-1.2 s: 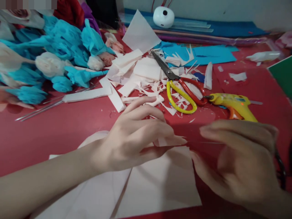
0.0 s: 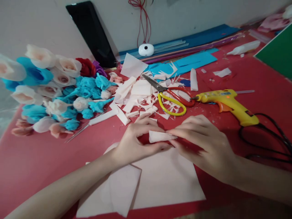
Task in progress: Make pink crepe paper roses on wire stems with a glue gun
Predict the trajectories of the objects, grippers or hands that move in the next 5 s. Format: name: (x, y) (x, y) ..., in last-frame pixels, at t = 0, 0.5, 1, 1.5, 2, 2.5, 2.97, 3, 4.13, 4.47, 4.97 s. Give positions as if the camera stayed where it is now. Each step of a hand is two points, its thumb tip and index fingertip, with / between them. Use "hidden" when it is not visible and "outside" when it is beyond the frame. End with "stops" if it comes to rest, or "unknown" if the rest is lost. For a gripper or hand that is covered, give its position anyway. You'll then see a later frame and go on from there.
rolled pale pink crepe paper bud: (161, 136) (161, 136) (159, 134) (159, 134) (159, 134) (158, 134) (158, 133) (158, 133) (151, 125) (151, 126) (148, 122)
left hand: (171, 146)/(169, 136) (168, 141)/(168, 136) (167, 142)/(168, 135) (166, 141)/(169, 134) (165, 141)/(167, 133) (165, 141)/(168, 133) (164, 139)/(166, 135) (164, 139)/(166, 134) (157, 127)/(158, 124) (158, 129)/(160, 126) (154, 125)/(155, 122)
right hand: (175, 138)/(171, 135) (177, 136)/(176, 134) (174, 138)/(172, 135) (173, 139)/(171, 137) (173, 138)/(172, 135) (174, 140)/(170, 137) (174, 140)/(169, 136) (174, 140)/(169, 136) (186, 131)/(181, 118) (164, 127)/(166, 131) (205, 125)/(207, 129)

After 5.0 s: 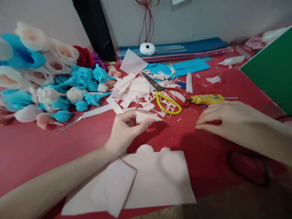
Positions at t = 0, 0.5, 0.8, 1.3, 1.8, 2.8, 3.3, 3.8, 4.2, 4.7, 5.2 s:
left hand: (153, 120)/(153, 118) (153, 119)/(152, 119) (154, 120)/(155, 118) (155, 120)/(154, 118) (154, 120)/(153, 118) (156, 124)/(156, 122) (156, 125)/(157, 122) stops
right hand: (197, 124)/(199, 127) (185, 110)/(186, 109) (161, 121)/(162, 120) (175, 120)/(173, 125) (204, 122)/(203, 127) (164, 115)/(161, 120) (164, 120)/(163, 125) (172, 97)/(172, 101) (170, 82)/(176, 88) (176, 84)/(180, 95) (175, 87)/(168, 90)

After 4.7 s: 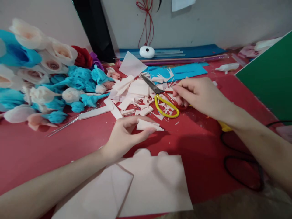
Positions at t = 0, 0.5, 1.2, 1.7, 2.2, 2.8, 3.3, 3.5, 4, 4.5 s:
right hand: (175, 88)/(178, 99) (174, 91)/(167, 93) (169, 109)/(160, 97) (161, 127)/(160, 124) (165, 125)/(160, 115) (166, 118)/(165, 122) (171, 107)/(169, 110) (168, 108)/(166, 113) (162, 117)/(163, 128) (175, 92)/(172, 100)

